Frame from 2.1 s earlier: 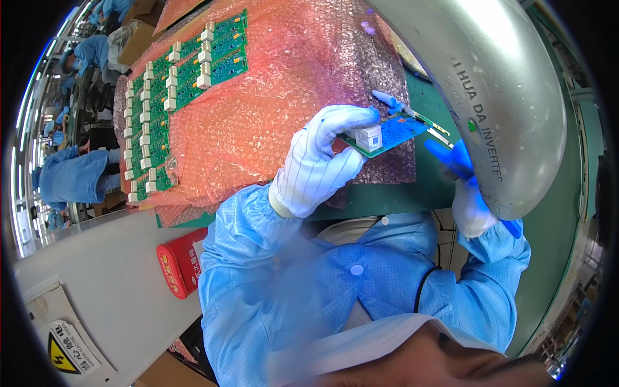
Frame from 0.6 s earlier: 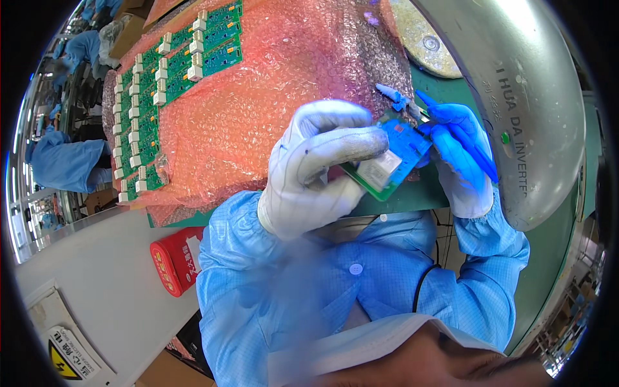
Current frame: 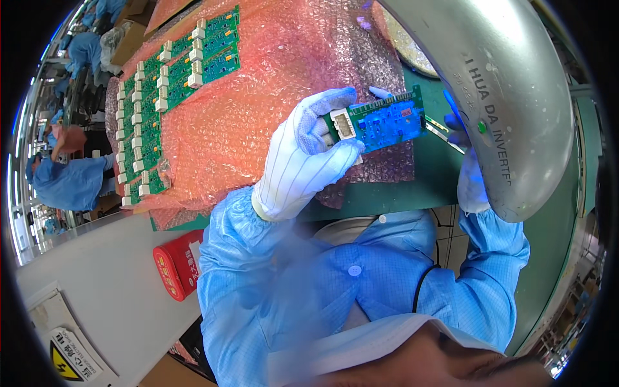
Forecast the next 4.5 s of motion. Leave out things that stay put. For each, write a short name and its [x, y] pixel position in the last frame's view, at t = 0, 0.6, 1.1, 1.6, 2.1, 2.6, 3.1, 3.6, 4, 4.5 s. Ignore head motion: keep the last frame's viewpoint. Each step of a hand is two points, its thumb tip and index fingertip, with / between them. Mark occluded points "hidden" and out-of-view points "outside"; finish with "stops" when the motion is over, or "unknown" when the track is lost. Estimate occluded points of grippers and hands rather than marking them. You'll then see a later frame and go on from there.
green circuit board with white connectors: [377, 124] [383, 134] [379, 130] [346, 106] [365, 161] [365, 167] stops
blue pen: [457, 114] [461, 160] [462, 150] [432, 118] [448, 145] [432, 191] [411, 184] [424, 190] [428, 190] [413, 185]
thin brush tool with blue wrapped tip: [397, 103] [397, 103] [397, 103] [404, 111] [418, 120] [409, 167] [392, 160] [404, 168] [406, 164] [394, 161]
left hand: [356, 149]/[344, 96] [361, 156]/[351, 105] [354, 148]/[344, 97] [355, 144]/[295, 69] [376, 182]/[367, 142] [376, 187]/[363, 166] [370, 182]/[362, 159] [369, 178]/[356, 167] stops
right hand: [474, 127]/[468, 103] [462, 134]/[451, 124] [467, 129]/[456, 120] [414, 116]/[418, 105] [439, 141]/[432, 120] [421, 187]/[414, 163] [408, 189]/[399, 158] [417, 193]/[408, 163] [419, 183]/[409, 155] [409, 184]/[395, 153]

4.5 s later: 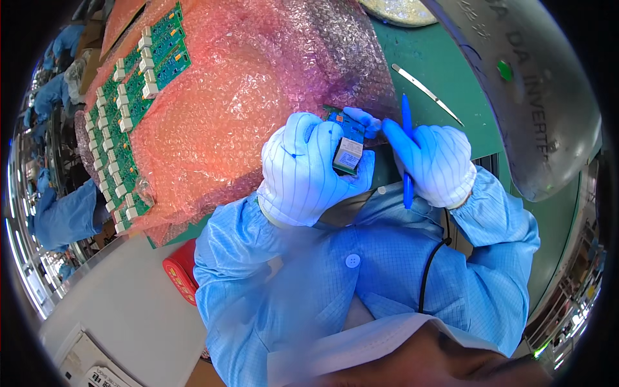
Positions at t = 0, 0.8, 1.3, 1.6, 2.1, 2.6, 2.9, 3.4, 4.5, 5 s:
green circuit board with white connectors: [346, 141] [345, 142] [356, 140] [366, 139] [346, 135] [335, 110] [332, 115] [335, 116] [356, 203] [336, 222]
blue pen: [407, 152] [410, 149] [463, 140] [467, 144] [464, 149] [476, 136] [472, 141] [463, 151] [406, 111] [436, 118]
thin brush tool with blue wrapped tip: [378, 131] [381, 130] [433, 101] [430, 84] [425, 113] [444, 90] [443, 120] [440, 119] [340, 98] [376, 94]
left hand: [357, 151]/[336, 144] [356, 152]/[336, 140] [366, 161]/[348, 135] [383, 170]/[362, 139] [371, 169]/[341, 135] [292, 107]/[291, 96] [260, 96]/[307, 90] [263, 96]/[312, 89] [396, 273]/[318, 245] [389, 226]/[280, 235]
right hand: [403, 150]/[380, 119] [410, 154]/[386, 121] [439, 127]/[427, 96] [453, 86]/[419, 67] [438, 123]/[419, 93] [474, 84]/[445, 71] [440, 98]/[419, 93] [433, 116]/[414, 105] [365, 134]/[349, 107] [387, 118]/[361, 90]

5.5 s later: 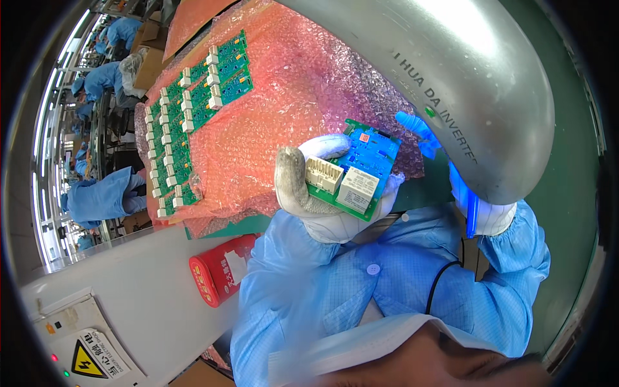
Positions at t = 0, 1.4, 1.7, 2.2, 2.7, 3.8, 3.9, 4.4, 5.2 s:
green circuit board with white connectors: [358, 170] [357, 182] [274, 187] [256, 185] [257, 180] [395, 190] stops
blue pen: [472, 198] [458, 170] [367, 5] outside outside [464, 195] [461, 197] [443, 193] [442, 196]
thin brush tool with blue wrapped tip: [435, 146] [425, 127] outside outside outside [440, 175] [439, 178] [422, 177] [421, 179]
left hand: [393, 179]/[293, 144] [386, 196]/[325, 167] [314, 195]/[223, 182] [271, 198]/[239, 181] [274, 200]/[236, 172] [414, 201]/[387, 182] [413, 201]/[390, 181] [412, 193]/[397, 178] [407, 192]/[391, 180]
right hand: [456, 126]/[432, 93] [435, 148]/[425, 118] outside outside outside [458, 189]/[448, 167] [456, 195]/[448, 170] [446, 193]/[431, 168] [444, 191]/[430, 171]

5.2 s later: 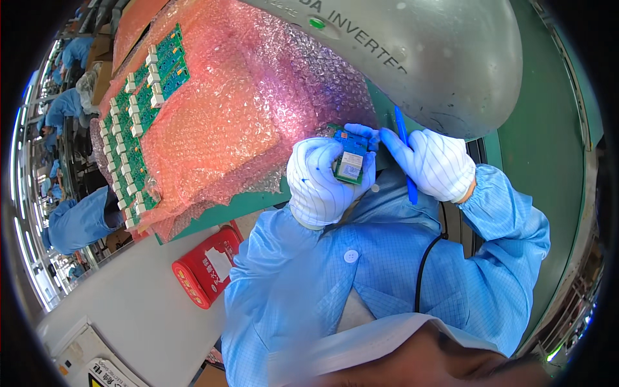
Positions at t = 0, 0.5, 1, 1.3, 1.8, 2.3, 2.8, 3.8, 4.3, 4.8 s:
green circuit board with white connectors: [350, 155] [349, 157] [348, 155] [347, 154] [348, 155] [349, 159] [342, 155] [288, 128] [299, 134] [303, 132]
blue pen: [406, 155] [427, 162] [414, 162] [416, 159] [405, 155] [415, 159] [437, 152] [431, 134] [414, 130] [405, 123]
thin brush tool with blue wrapped tip: [379, 139] [395, 129] [388, 143] [392, 141] [379, 138] [389, 143] [403, 106] [381, 87] [371, 77] [360, 99]
left hand: [365, 156]/[340, 143] [368, 158]/[345, 144] [364, 158]/[341, 144] [364, 155]/[339, 143] [363, 155]/[340, 144] [364, 158]/[342, 145] [372, 159]/[334, 151] [332, 138]/[254, 126] [336, 147]/[284, 135] [336, 147]/[284, 133]
right hand: [408, 150]/[388, 130] [414, 144]/[401, 121] [417, 154]/[394, 132] [419, 152]/[396, 130] [410, 151]/[388, 129] [417, 153]/[396, 131] [425, 130]/[413, 104] [433, 99]/[403, 77] [390, 107]/[371, 95] [371, 88]/[351, 80]

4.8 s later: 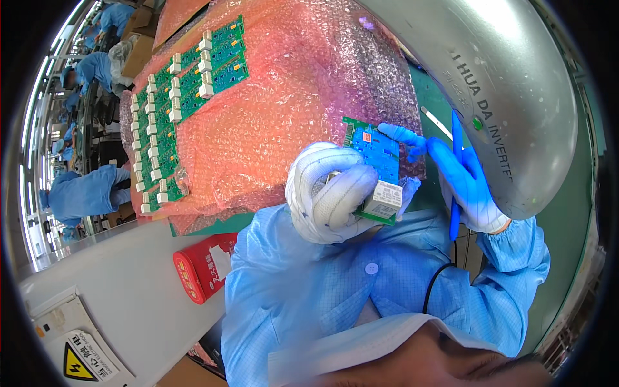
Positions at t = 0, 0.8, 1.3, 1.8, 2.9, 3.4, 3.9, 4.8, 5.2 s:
green circuit board with white connectors: [374, 169] [359, 172] [387, 187] [376, 190] [344, 174] [301, 237] [455, 150] [554, 212] [554, 212]
blue pen: [456, 176] [471, 167] [460, 160] [456, 161] [461, 175] [464, 96] [476, 107] [463, 125] [398, 173]
thin brush tool with blue wrapped tip: [424, 147] [439, 127] [422, 142] [416, 135] [427, 145] [377, 74] stops
green circuit board with white connectors: [172, 190] [172, 190] [172, 190] [172, 190] [172, 190] [172, 190] [172, 190] [160, 184] [183, 198]
green circuit board with white connectors: [151, 199] [151, 199] [151, 199] [151, 199] [151, 199] [151, 199] [151, 199] [140, 197] [129, 223]
left hand: [393, 186]/[371, 173] [314, 131]/[312, 94] [315, 111]/[330, 108] [315, 112]/[339, 108] [380, 181]/[338, 181] [382, 199]/[328, 203] [409, 249]/[408, 190] [148, 191]/[148, 200] [157, 200]/[153, 211]
right hand: [436, 140]/[415, 124] [466, 133]/[450, 126] [460, 136]/[437, 116] [444, 150]/[428, 133] [448, 171]/[436, 139] [442, 91]/[433, 78] [481, 103]/[472, 90] [444, 114]/[443, 110] [367, 191]/[370, 166]

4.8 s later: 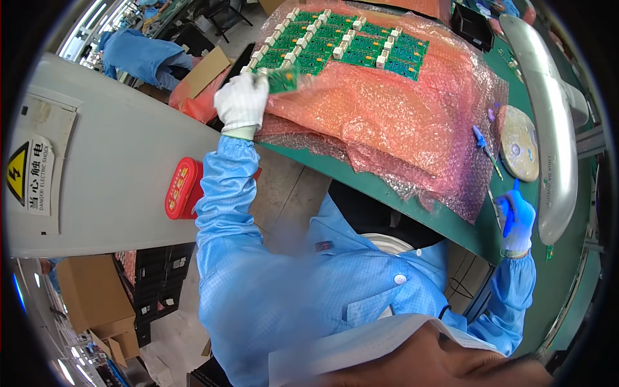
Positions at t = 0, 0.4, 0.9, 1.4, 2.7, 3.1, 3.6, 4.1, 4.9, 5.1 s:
blue pen: [511, 208] [486, 199] [508, 190] [518, 181] [511, 178] [512, 187] [501, 202] [521, 192] [504, 180] [507, 178]
green circuit board with white connectors: [277, 82] [357, 104] [470, 162] [488, 158] [474, 142] [474, 147] [470, 159] [469, 156] [462, 167] [465, 159]
green circuit board with white connectors: [250, 74] [286, 71] [372, 93] [425, 116] [420, 111] stops
left hand: [264, 77]/[251, 84] [334, 83]/[325, 86] [442, 148]/[439, 128] [446, 101]/[433, 91] [460, 106]/[467, 133] [464, 132]/[466, 126] [464, 163]/[476, 146] [465, 161]/[476, 141] [462, 172]/[478, 141] [465, 163]/[474, 130]
right hand: [505, 195]/[505, 193] [457, 201]/[477, 185] [490, 170]/[496, 163] [499, 165]/[500, 156] [502, 166]/[504, 150] [509, 177]/[511, 160] [491, 192]/[491, 182] [517, 174]/[511, 164] [494, 170]/[495, 155] [499, 170]/[499, 155]

